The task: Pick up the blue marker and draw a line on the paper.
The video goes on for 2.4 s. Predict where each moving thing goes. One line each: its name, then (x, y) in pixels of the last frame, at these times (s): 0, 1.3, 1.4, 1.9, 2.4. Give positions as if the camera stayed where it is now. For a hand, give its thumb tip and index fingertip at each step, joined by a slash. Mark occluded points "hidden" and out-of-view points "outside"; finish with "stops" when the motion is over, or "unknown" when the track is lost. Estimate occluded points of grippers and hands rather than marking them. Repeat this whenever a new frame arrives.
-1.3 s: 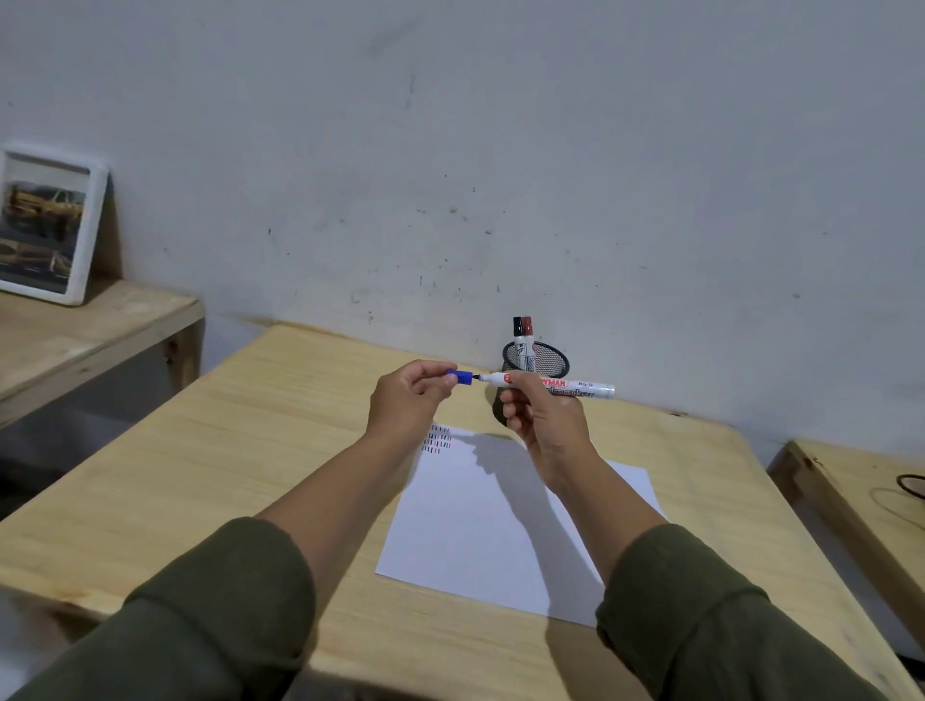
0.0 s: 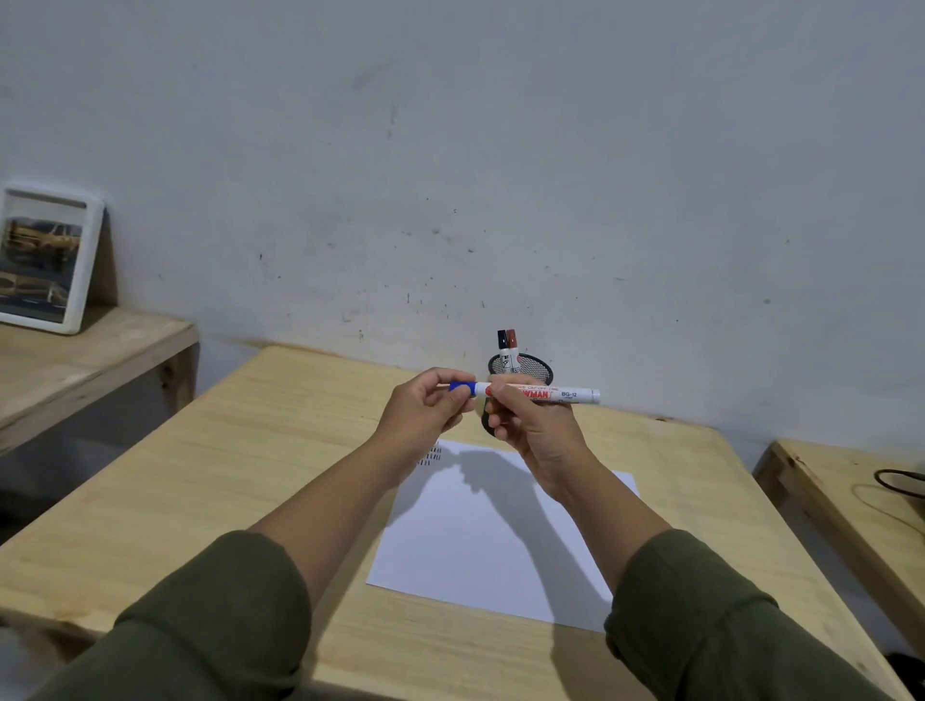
blue marker with white barrel: (532, 393) (555, 323) (550, 332) (537, 367) (533, 379)
blue marker cap: (461, 387) (574, 279) (565, 288) (545, 331) (540, 343)
left hand: (466, 392)/(476, 381) (520, 364)/(492, 338) (520, 367)/(494, 343) (517, 374)/(499, 350) (517, 375)/(498, 348)
right hand: (489, 390)/(488, 384) (557, 303)/(557, 306) (550, 310)/(551, 315) (539, 345)/(538, 354) (531, 367)/(537, 356)

